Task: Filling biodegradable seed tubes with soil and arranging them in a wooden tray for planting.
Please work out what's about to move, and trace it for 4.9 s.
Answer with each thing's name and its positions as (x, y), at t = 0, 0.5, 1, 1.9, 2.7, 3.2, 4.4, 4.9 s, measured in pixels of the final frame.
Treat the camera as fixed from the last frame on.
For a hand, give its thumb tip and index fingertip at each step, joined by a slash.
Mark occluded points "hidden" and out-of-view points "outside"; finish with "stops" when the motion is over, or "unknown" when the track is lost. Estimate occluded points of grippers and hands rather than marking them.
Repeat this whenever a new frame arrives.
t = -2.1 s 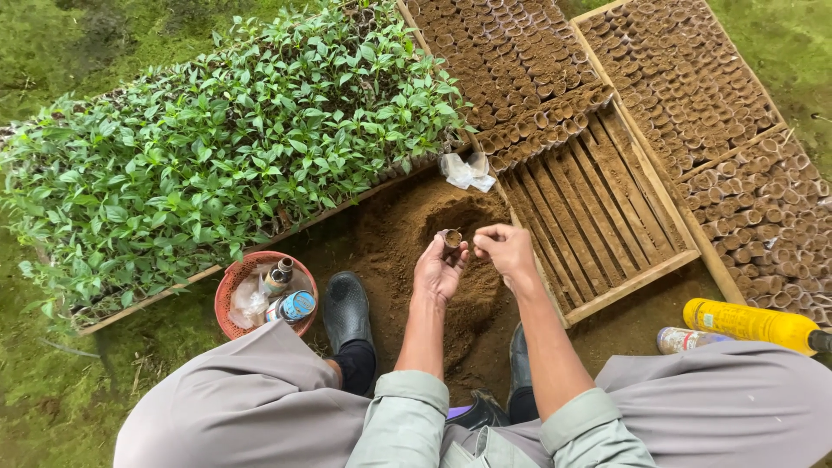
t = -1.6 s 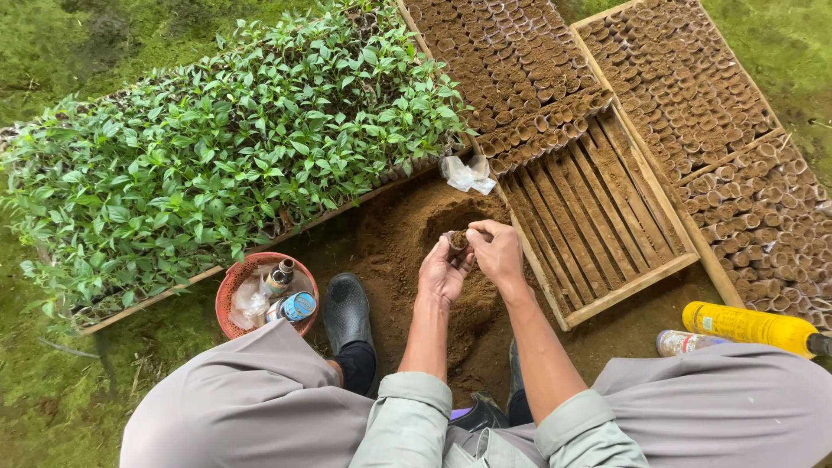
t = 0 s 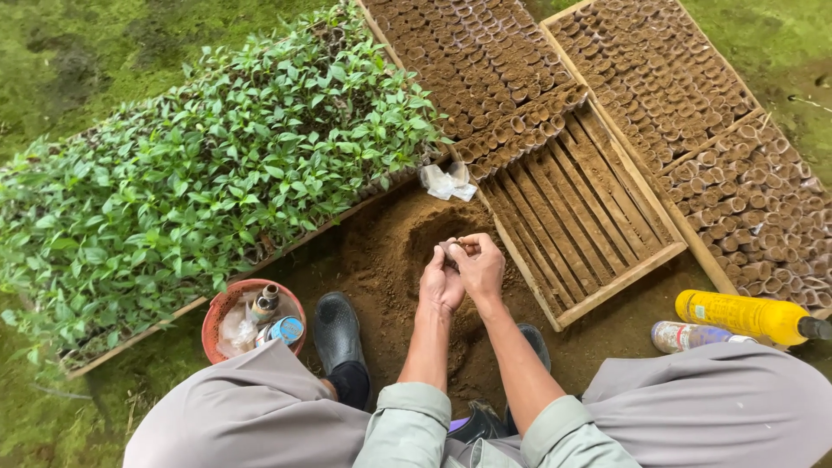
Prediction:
small soil-filled seed tube: (452, 252) (525, 226) (576, 136) (569, 124) (569, 129) (571, 124) (560, 127) (560, 127)
left hand: (436, 244)/(452, 238) (517, 215)/(503, 216) (549, 179)/(535, 182) (553, 178)/(538, 181) (552, 181)/(537, 185) (551, 180)/(537, 185) (547, 186)/(532, 190) (508, 231)/(505, 227)
right hand: (459, 241)/(467, 238) (529, 219)/(532, 215) (574, 149)/(574, 147) (566, 138)/(564, 138) (562, 142)/(563, 137) (566, 141)/(565, 134) (572, 135)/(571, 131) (562, 190)/(563, 185)

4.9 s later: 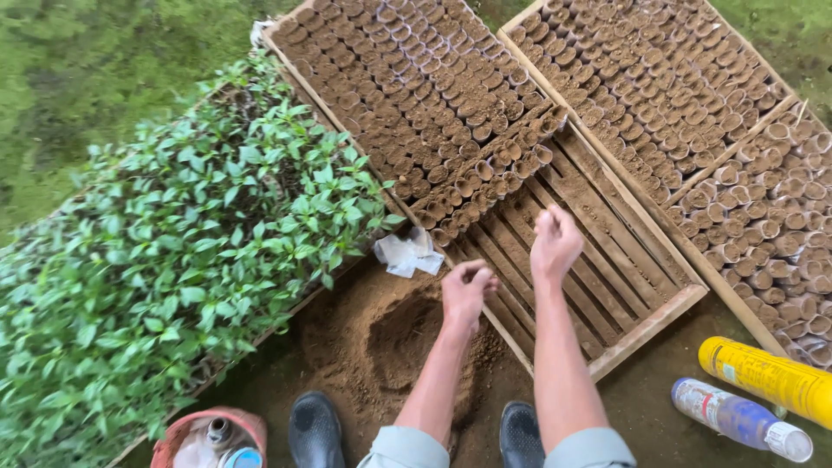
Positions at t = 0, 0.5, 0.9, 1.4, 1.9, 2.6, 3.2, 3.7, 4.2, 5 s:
small translucent seed tube: hidden hidden (420, 226) (420, 257) (422, 293) (428, 306) (414, 306) (413, 318) (407, 314) (390, 307)
left hand: (485, 271)/(483, 263) (407, 308)/(415, 308) (390, 306)/(394, 302) (402, 299)/(407, 297) (417, 308)/(415, 301) (425, 320)/(422, 312) (412, 317)/(416, 316) (412, 331)/(415, 331) (401, 328)/(406, 334) (385, 315)/(390, 320)
right hand: (546, 214)/(548, 206) (437, 260)/(439, 256) (420, 237)/(421, 236) (431, 268)/(431, 269) (433, 302)/(434, 304) (440, 310)/(442, 312) (416, 315)/(427, 300) (422, 317)/(423, 315) (406, 321)/(418, 309) (417, 327)/(418, 323)

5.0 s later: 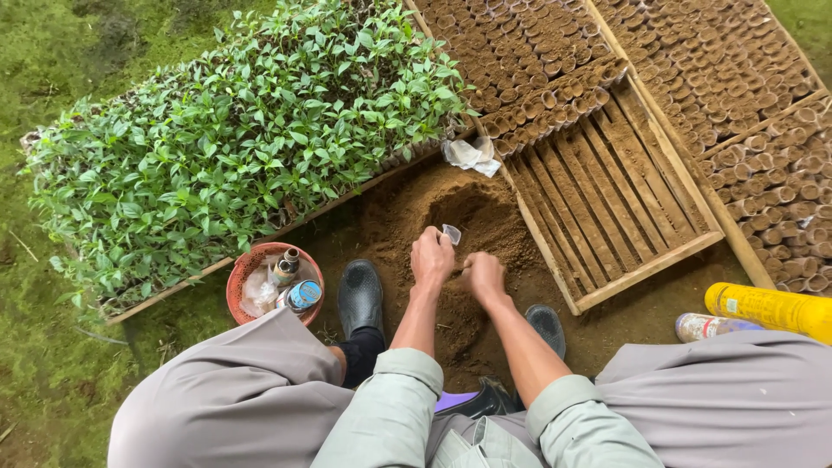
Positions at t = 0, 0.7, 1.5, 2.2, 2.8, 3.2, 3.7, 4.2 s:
small translucent seed tube: (450, 234) (460, 242) (466, 244) (461, 239) stops
left hand: (446, 239)/(447, 247) (460, 246)/(459, 251) (469, 250)/(470, 254) (451, 239)/(459, 243) (444, 235)/(452, 235) stops
right hand: (459, 272)/(460, 270) (476, 239)/(474, 232) (471, 243)/(476, 245) (468, 247)/(469, 245) (474, 236)/(474, 236) (474, 235)/(471, 231) stops

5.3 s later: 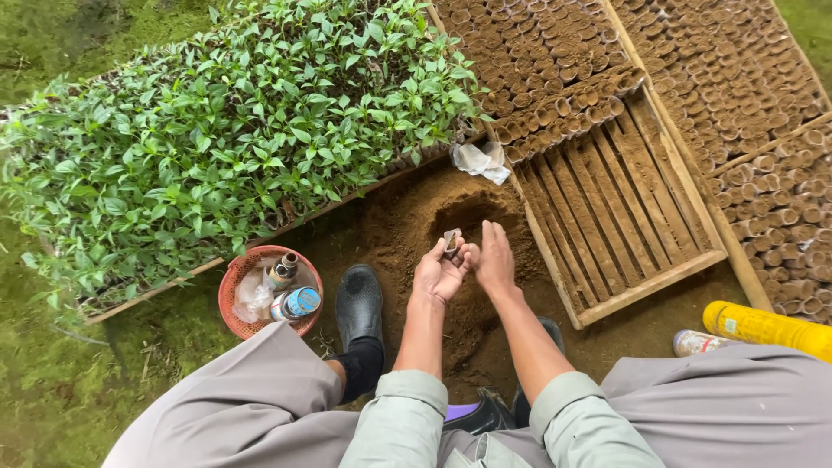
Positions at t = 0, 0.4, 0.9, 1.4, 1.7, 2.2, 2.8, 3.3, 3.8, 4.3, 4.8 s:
small translucent seed tube: (451, 242) (457, 238) (453, 248) (459, 248) (463, 251) (464, 251) (468, 246) (464, 249) (454, 240) (456, 239) (459, 245)
left hand: (441, 239)/(453, 239) (444, 235)/(455, 228) (433, 237)/(456, 237) (440, 240)/(460, 240) (443, 239)/(464, 239) (446, 239)/(464, 240) (452, 244)/(470, 246) (451, 242)/(462, 242) (437, 230)/(454, 226) stops
right hand: (471, 251)/(483, 225) (454, 290)/(450, 274) (488, 259)/(488, 255) (481, 243)/(479, 237) (477, 243)/(474, 234) (480, 243)/(472, 233) (476, 252)/(471, 250) (473, 249)/(470, 244) (478, 244)/(499, 217) (450, 281)/(446, 264) (477, 270)/(477, 262)

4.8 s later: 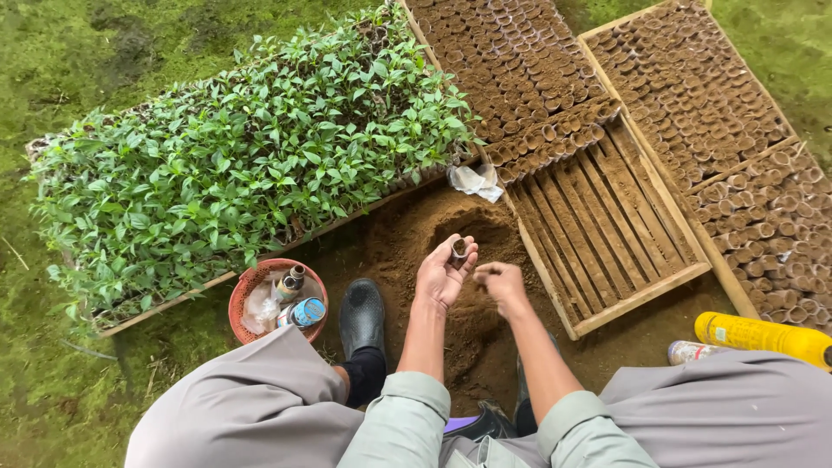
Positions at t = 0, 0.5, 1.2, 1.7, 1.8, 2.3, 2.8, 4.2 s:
small translucent seed tube: (459, 251) (466, 256) (474, 257) (475, 257) (476, 257) (478, 259) (479, 258) (457, 251)
left hand: (446, 243)/(455, 234) (452, 251)/(460, 242) (459, 252)/(464, 242) (462, 252)/(466, 242) (463, 252)/(467, 243) (465, 254)/(471, 244) (470, 249)/(476, 244) (443, 246)/(447, 238)
right hand: (476, 277)/(476, 269) (486, 249)/(483, 242) (489, 249)/(485, 242) (489, 252)/(485, 244) (490, 251)/(485, 245) (485, 267)/(482, 250) (484, 264)/(480, 253) (474, 282)/(485, 269)

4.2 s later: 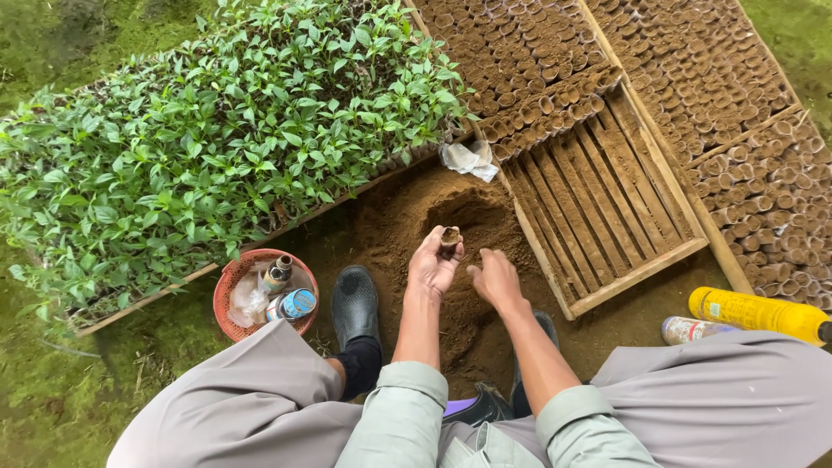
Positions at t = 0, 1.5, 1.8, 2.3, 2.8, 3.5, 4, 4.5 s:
small translucent seed tube: (450, 239) (483, 256) stops
left hand: (435, 235)/(439, 226) (471, 250)/(476, 243) (471, 251)/(476, 243) (469, 249)/(476, 242) (471, 248)/(477, 241) (471, 248)/(476, 242) (469, 246)/(477, 241) (476, 245)/(481, 237)
right hand: (469, 270)/(479, 256) (504, 252)/(503, 246) (503, 253)/(503, 246) (502, 252)/(501, 246) (500, 254)/(498, 245) (502, 260)/(497, 248) (504, 257)/(499, 243) (483, 254)/(490, 247)

